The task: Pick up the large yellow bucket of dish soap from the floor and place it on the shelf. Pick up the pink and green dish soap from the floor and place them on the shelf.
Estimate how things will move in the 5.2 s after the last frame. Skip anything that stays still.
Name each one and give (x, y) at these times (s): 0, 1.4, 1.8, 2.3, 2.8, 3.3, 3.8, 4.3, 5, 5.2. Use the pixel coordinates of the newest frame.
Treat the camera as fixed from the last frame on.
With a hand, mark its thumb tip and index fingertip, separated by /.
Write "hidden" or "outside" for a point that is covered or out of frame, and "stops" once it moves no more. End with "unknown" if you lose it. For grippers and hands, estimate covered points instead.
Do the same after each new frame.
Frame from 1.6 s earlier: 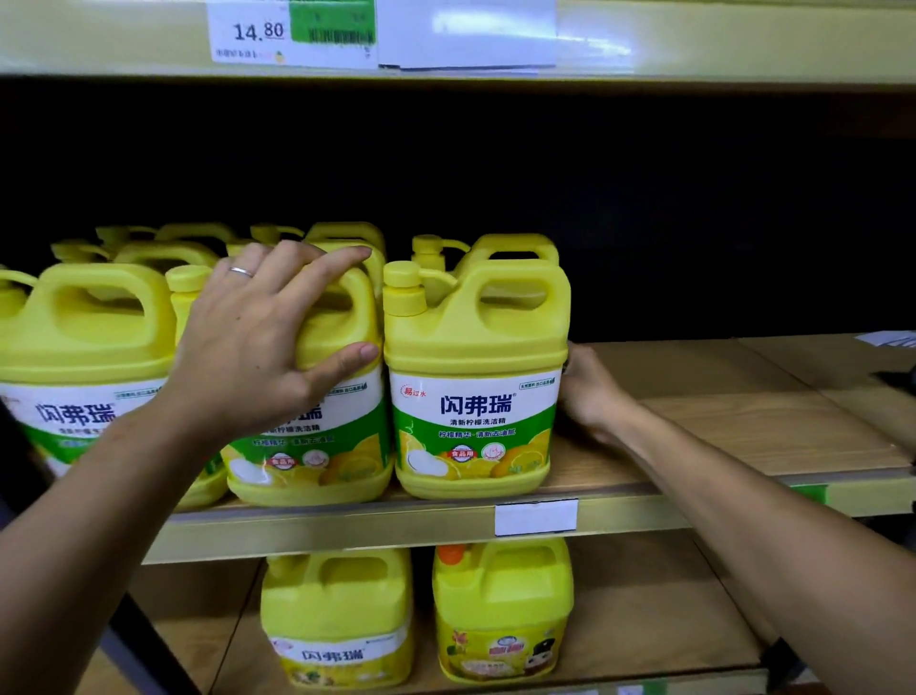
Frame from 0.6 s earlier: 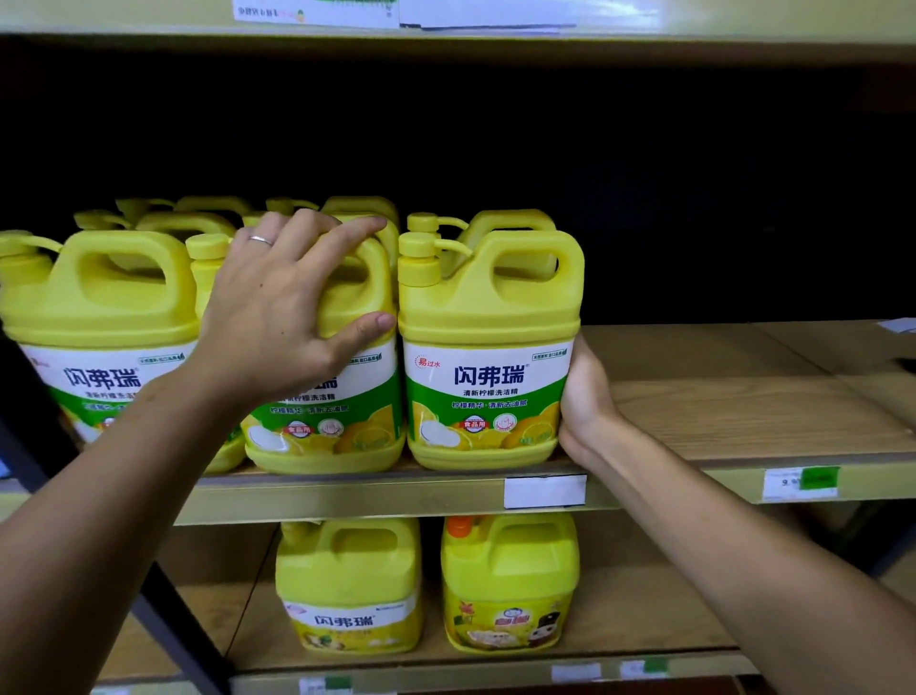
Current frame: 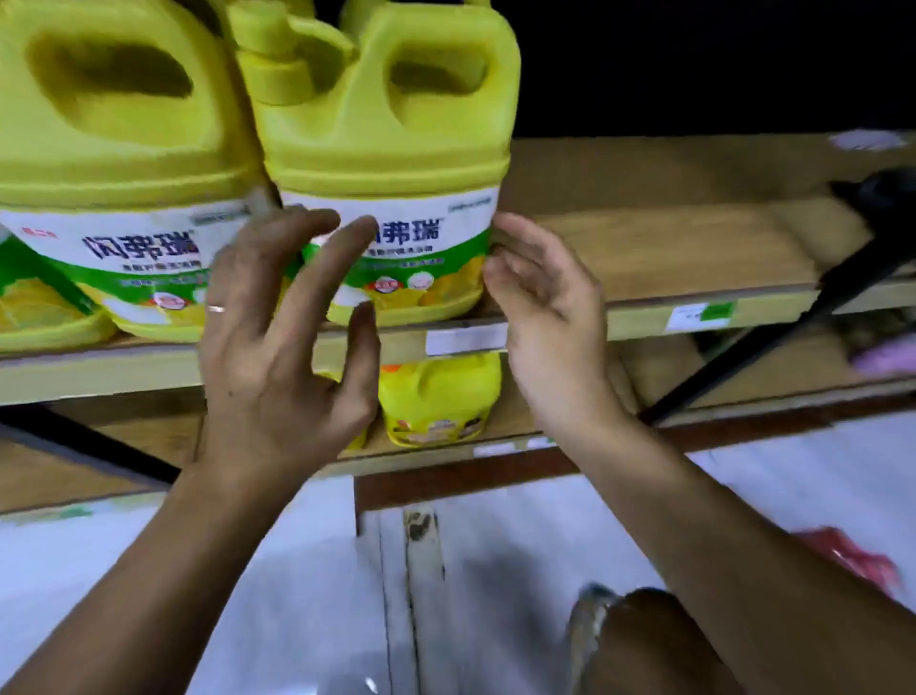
pink dish soap pump bottle: hidden (846, 627) (779, 608) outside outside hidden hidden hidden hidden hidden
left hand: (358, 300)/(356, 228) (821, 658)/(793, 634) (755, 605)/(740, 613) (779, 623)/(812, 655) outside/(896, 657) unknown
right hand: (492, 268)/(495, 232) (840, 639)/(843, 608) (788, 603)/(802, 604) outside unknown

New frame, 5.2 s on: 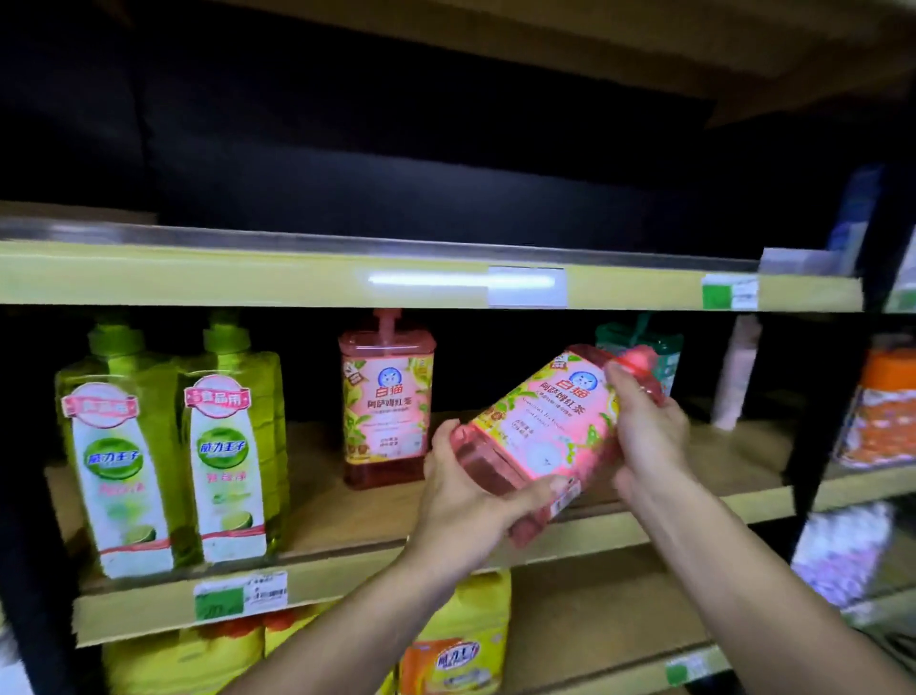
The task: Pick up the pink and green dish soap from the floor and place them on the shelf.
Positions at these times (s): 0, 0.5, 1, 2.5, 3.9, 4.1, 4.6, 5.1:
pink dish soap pump bottle: (551, 434) (512, 405) (489, 388) hidden hidden hidden hidden (495, 388)
left hand: (567, 491)/(478, 424) (536, 464)/(470, 430) (505, 455)/(476, 432) outside outside outside outside outside
right hand: (599, 367)/(612, 378) (505, 342)/(546, 333) (472, 381)/(520, 335) outside outside outside outside outside

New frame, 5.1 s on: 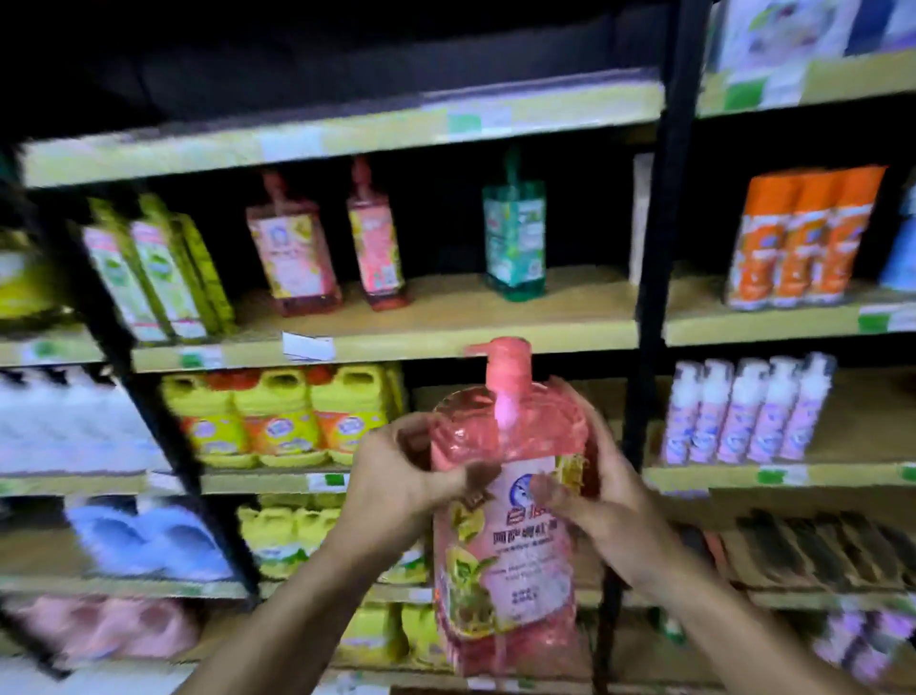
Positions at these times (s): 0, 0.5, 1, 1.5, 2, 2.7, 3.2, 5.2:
pink dish soap pump bottle: (508, 523) (54, 421) (164, 296) (239, 240) (332, 237) (434, 242) (421, 232) hidden
left hand: (499, 480)/(482, 442) (16, 323)/(85, 325) (116, 212)/(190, 249) (195, 217)/(234, 220) (320, 245)/(322, 210) (428, 259)/(402, 212) (424, 280)/(396, 228) outside
right hand: (524, 484)/(539, 395) (63, 402)/(149, 347) (158, 278)/(204, 244) (253, 264)/(292, 209) (339, 266)/(381, 203) (419, 244)/(470, 216) (410, 252)/(465, 221) outside

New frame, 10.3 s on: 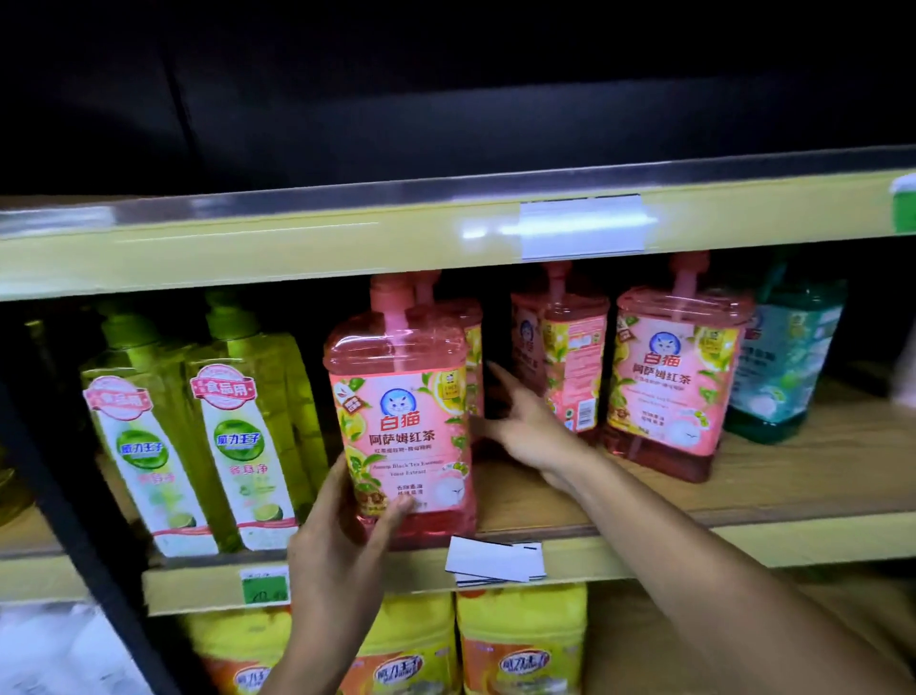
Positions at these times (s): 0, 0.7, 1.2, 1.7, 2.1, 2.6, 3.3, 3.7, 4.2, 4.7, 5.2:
pink dish soap pump bottle: (560, 361) (560, 361) (560, 361) (560, 361) (560, 361) (560, 369) (546, 413) (536, 420) stops
pink dish soap pump bottle: (458, 358) (466, 372) (460, 363) (450, 317) stops
left hand: (412, 506)/(367, 453) (415, 511)/(365, 457) (499, 497)/(386, 403) (490, 489)/(397, 403) (488, 492)/(400, 410) (483, 504)/(398, 423) (483, 502)/(403, 426) (484, 514)/(403, 427) (477, 518)/(408, 427) (540, 494)/(529, 431) (597, 474)/(591, 416)
right hand: (454, 426)/(485, 365) (462, 433)/(471, 373) (466, 439)/(463, 375) (459, 437)/(458, 373) (563, 382)/(588, 378) (537, 405)/(609, 316) (574, 470)/(591, 345) (566, 477)/(564, 367) (568, 480)/(571, 378) (615, 510)/(598, 412) (707, 405)/(732, 388)

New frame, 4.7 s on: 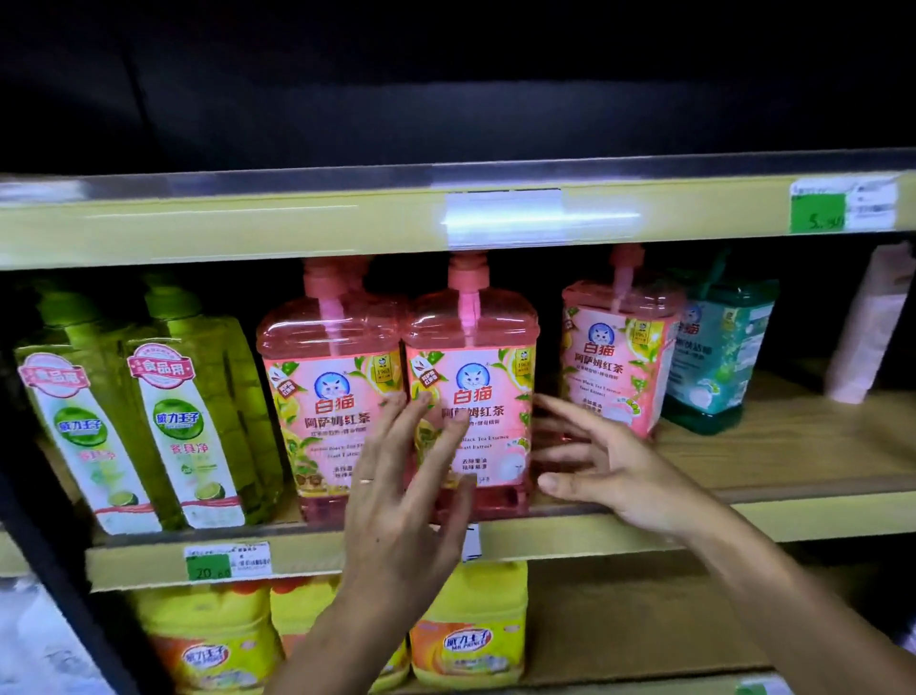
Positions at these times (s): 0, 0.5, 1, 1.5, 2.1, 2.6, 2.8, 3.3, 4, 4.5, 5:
pink dish soap pump bottle: (617, 358) (617, 358) (587, 372) (531, 372) (494, 351) (495, 335) (495, 335) (495, 335) (495, 335) hidden hidden
teal green dish soap pump bottle: (716, 348) (716, 348) (716, 348) (716, 348) (716, 348) (716, 348) (716, 348) (702, 342) (640, 380) (585, 391) (587, 389)
left hand: (472, 472)/(461, 411) (534, 456)/(525, 399) (536, 465)/(510, 397) (532, 473)/(512, 407) (531, 467)/(510, 407) (526, 468)/(504, 409) (516, 458)/(502, 405) (523, 452)/(512, 386) (532, 469)/(509, 389) (520, 478)/(504, 397) (513, 477)/(503, 399)
right hand: (541, 487)/(534, 396) (639, 392)/(663, 376) (604, 416)/(614, 336) (552, 410)/(542, 333) (507, 418)/(499, 339) (523, 421)/(508, 362) (595, 399)/(585, 376) (685, 371)/(733, 344) (670, 432)/(665, 362) (623, 449)/(616, 392) (626, 447)/(634, 368)

